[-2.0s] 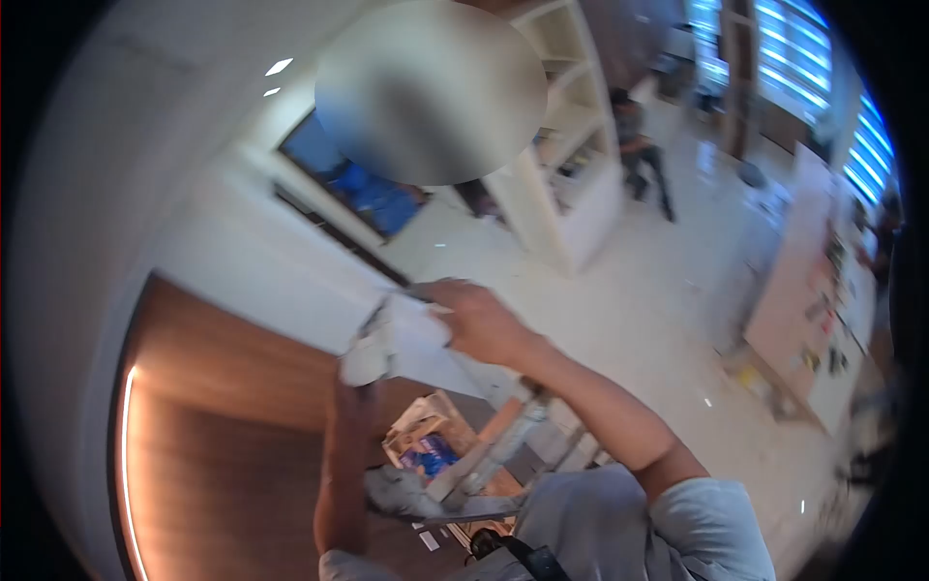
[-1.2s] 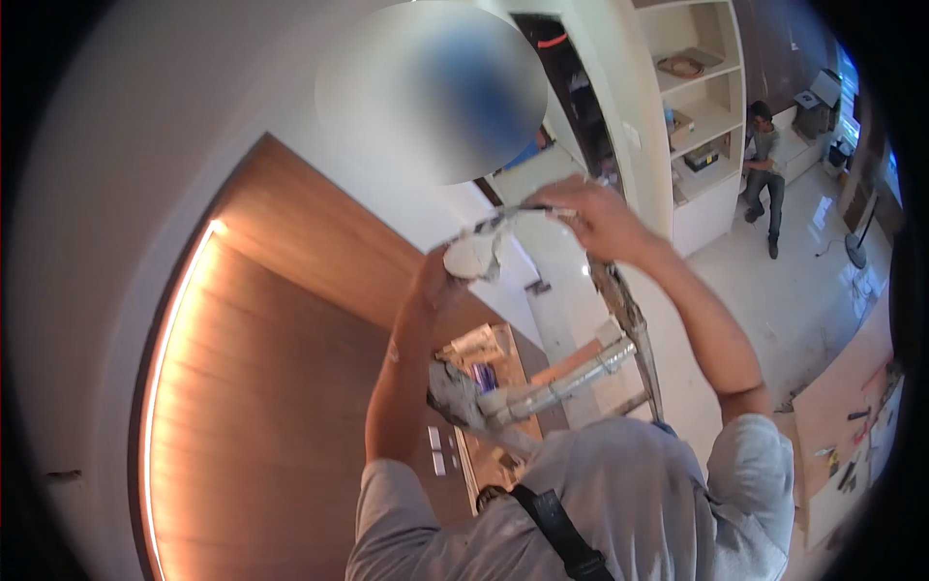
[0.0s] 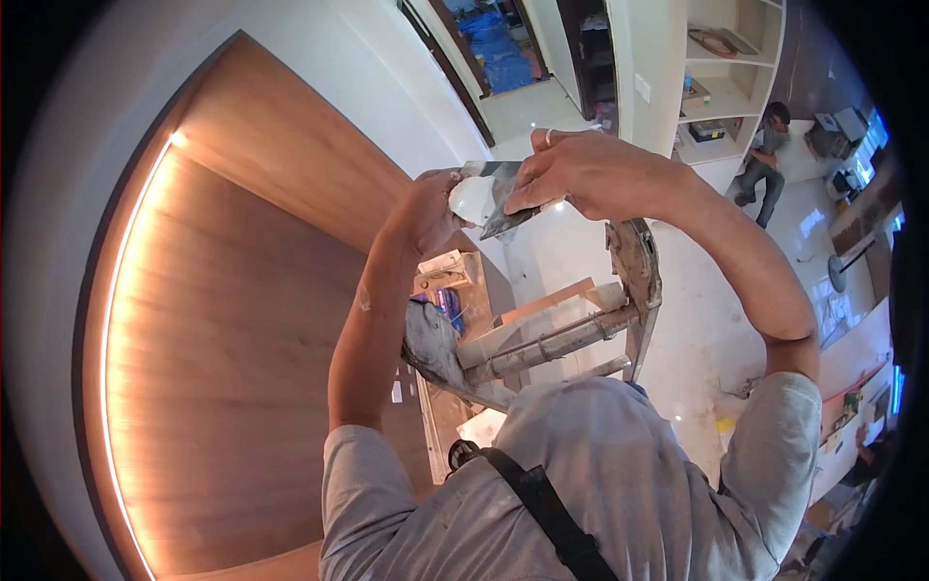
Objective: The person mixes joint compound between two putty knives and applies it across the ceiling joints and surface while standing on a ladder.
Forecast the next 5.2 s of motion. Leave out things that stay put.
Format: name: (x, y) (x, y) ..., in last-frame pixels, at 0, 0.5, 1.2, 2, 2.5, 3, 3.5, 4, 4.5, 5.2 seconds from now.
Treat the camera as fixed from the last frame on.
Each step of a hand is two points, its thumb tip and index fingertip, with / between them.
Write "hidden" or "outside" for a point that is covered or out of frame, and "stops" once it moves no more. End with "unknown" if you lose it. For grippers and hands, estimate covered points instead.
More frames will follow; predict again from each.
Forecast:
metal putty blade with a lump of white compound: (480, 190) (436, 213) (447, 221) (440, 224) (438, 226) (442, 220) (440, 238) (443, 218) (441, 237) (447, 218)
dark smeared metal putty blade: (511, 211) outside hidden hidden hidden hidden hidden hidden hidden hidden
left hand: (462, 172)/(487, 176) (401, 208)/(422, 196) (419, 210)/(440, 206) (413, 207)/(433, 203) (414, 209)/(434, 203) (415, 209)/(435, 202) (415, 205)/(434, 199) (415, 209)/(434, 205) (423, 206)/(443, 202) (418, 212)/(438, 210)
right hand: (577, 189)/(519, 205) outside unknown

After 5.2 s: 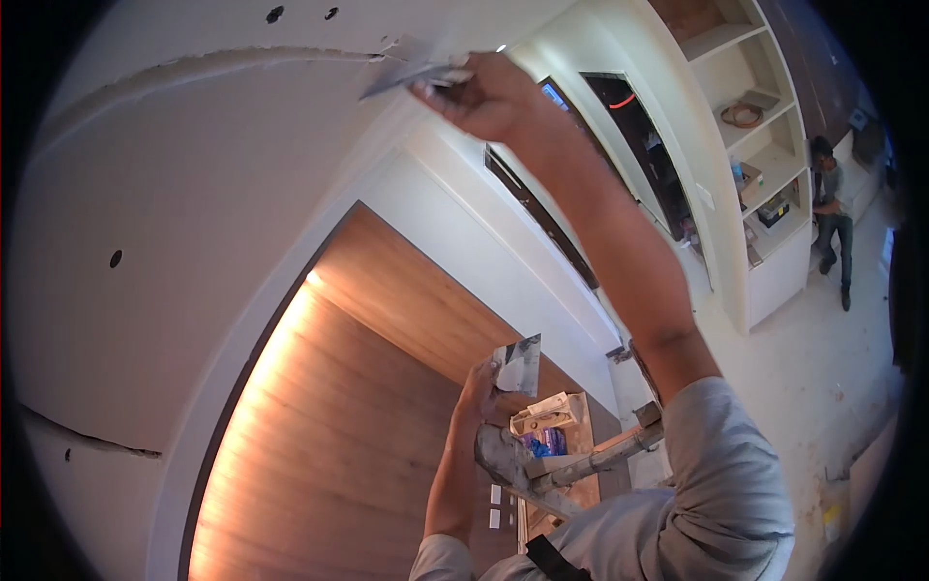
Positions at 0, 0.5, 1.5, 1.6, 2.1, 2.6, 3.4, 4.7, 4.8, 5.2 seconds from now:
metal putty blade with a lump of white compound: (518, 365) (518, 368) (514, 375) (515, 371) (515, 370) (516, 369) (517, 368) (516, 343) (534, 344) (483, 360)
dark smeared metal putty blade: (411, 78) (443, 86) (379, 117) (430, 124) (384, 136) (426, 61) (399, 164) (598, 296) (592, 321) (550, 350)
left hand: (497, 361)/(512, 359) (496, 359)/(513, 355) (496, 362)/(510, 355) (495, 361)/(509, 354) (497, 357)/(512, 352) (500, 356)/(518, 353) (500, 356)/(517, 353) (488, 346)/(504, 334) (501, 351)/(514, 340) (458, 364)/(476, 350)
right hand: (454, 57)/(423, 61) (465, 60)/(435, 63) (381, 144)/(402, 96) (421, 142)/(431, 104) (394, 157)/(403, 117) (407, 97)/(420, 72) (406, 191)/(403, 144) (633, 313)/(593, 292) (625, 341)/(589, 308) (564, 368)/(555, 348)

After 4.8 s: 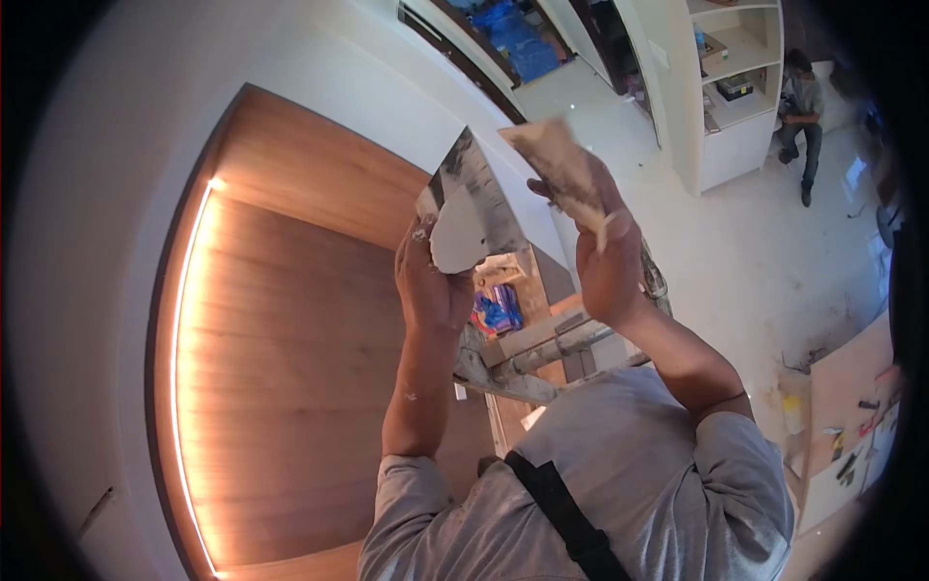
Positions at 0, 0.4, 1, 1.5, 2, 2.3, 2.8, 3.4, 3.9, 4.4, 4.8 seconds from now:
metal putty blade with a lump of white compound: (469, 206) (401, 237) (440, 251) (431, 247) (429, 241) (401, 237) (433, 252) (406, 258) (405, 275) (419, 214) hidden
dark smeared metal putty blade: (562, 170) (494, 213) (466, 255) (444, 258) (466, 259) (460, 250) outside hidden hidden hidden hidden
left hand: (423, 221)/(440, 203) (367, 250)/(388, 225) (423, 245)/(449, 237) (416, 251)/(439, 240) (405, 248)/(428, 240) (368, 250)/(388, 235) (405, 262)/(422, 245) (400, 260)/(411, 244) (390, 262)/(401, 246) (386, 262)/(401, 254) (388, 262)/(403, 254)
right hand: (623, 205)/(554, 150) (518, 238)/(501, 209) (496, 314)/(471, 289) (470, 290)/(452, 270) (484, 304)/(466, 288) (494, 245)/(490, 234) outside unknown

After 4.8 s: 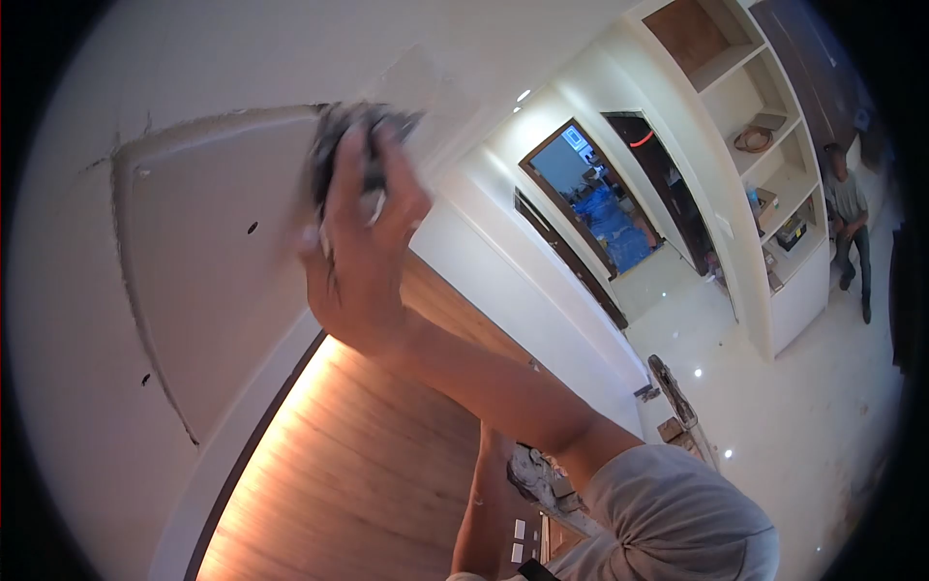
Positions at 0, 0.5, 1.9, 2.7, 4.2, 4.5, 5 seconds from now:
dark smeared metal putty blade: (356, 153) (429, 124) (232, 297) (289, 264) (466, 105) (358, 66) (469, 128)
right hand: (304, 216)/(354, 132) (425, 130)/(441, 106) (252, 369)/(223, 243) (260, 351)/(172, 409) (478, 154)/(424, 146) (383, 170)/(257, 103) (443, 202)/(494, 107)

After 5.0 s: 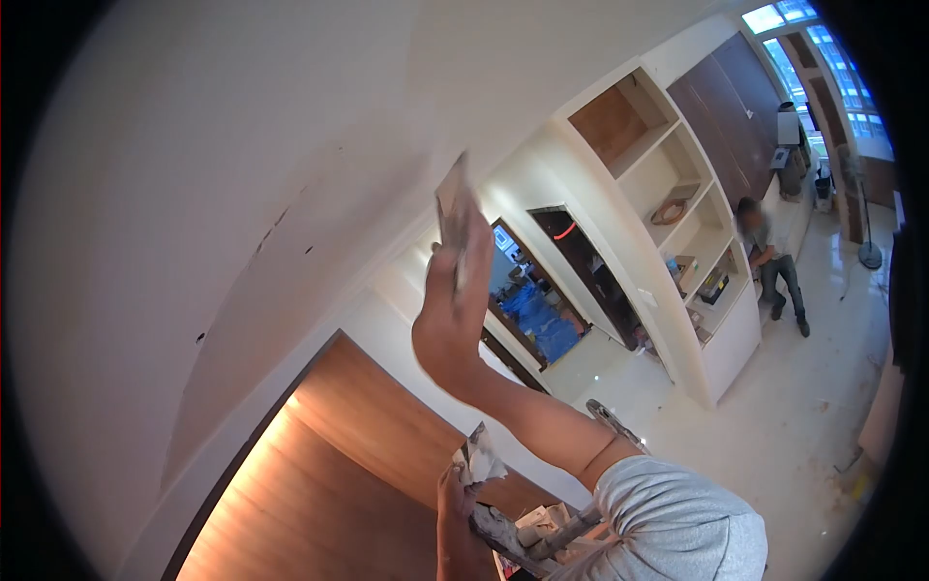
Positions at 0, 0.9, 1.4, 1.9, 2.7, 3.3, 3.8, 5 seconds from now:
metal putty blade with a lump of white compound: (479, 456) (466, 478) (476, 457) (478, 456) (474, 465) (473, 456) (475, 456) (475, 467)
dark smeared metal putty blade: (454, 203) (331, 218) (388, 221) (426, 165) (394, 169) (345, 235) (449, 217) (541, 412)
right hand: (437, 249)/(469, 192) (314, 275)/(340, 192) (346, 279)/(322, 274) (406, 200)/(380, 193) (365, 238)/(399, 155) (272, 301)/(263, 296) (436, 265)/(451, 209) (577, 421)/(544, 409)

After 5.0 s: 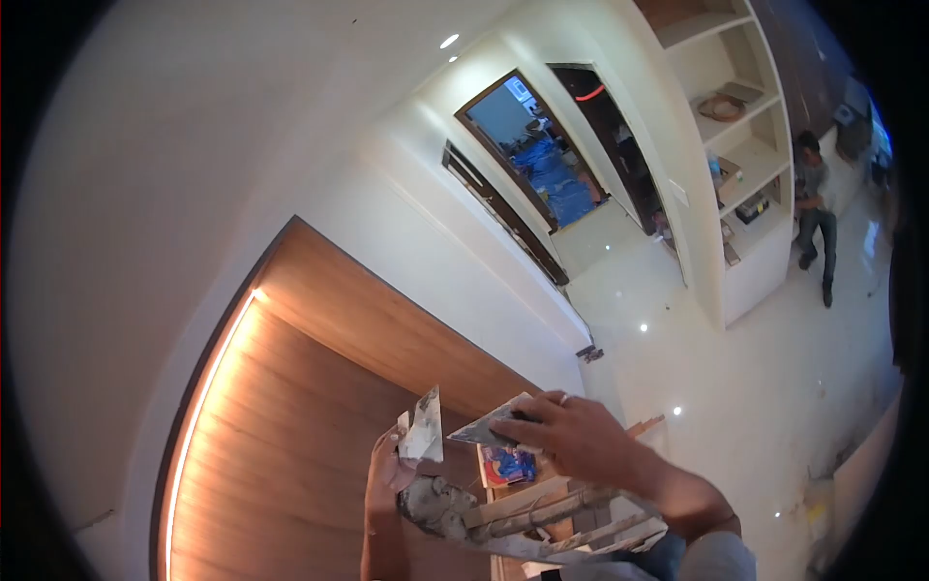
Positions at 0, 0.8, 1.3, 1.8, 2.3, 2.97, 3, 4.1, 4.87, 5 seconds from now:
metal putty blade with a lump of white compound: (422, 428) (451, 383) (472, 354) (476, 381) (474, 370) (406, 445) stops
dark smeared metal putty blade: (493, 423) (532, 327) (508, 348) (508, 380) (490, 399) (392, 71) (387, 66) (359, 111) (297, 110) (350, 112)
left hand: (397, 434)/(414, 421) (421, 396)/(439, 380) (442, 366)/(458, 352) (450, 369)/(472, 362) (454, 372)/(472, 364) (381, 452)/(393, 441) (382, 455)/(393, 445) (378, 453)/(385, 439) stops
right hand: (546, 443)/(496, 425) (553, 357)/(534, 319) (570, 364)/(515, 344) (552, 376)/(513, 390) (524, 394)/(511, 399) (394, 78)/(386, 68) (387, 68)/(380, 58) (353, 118)/(356, 98) (300, 128)/(321, 94) (344, 116)/(350, 102)

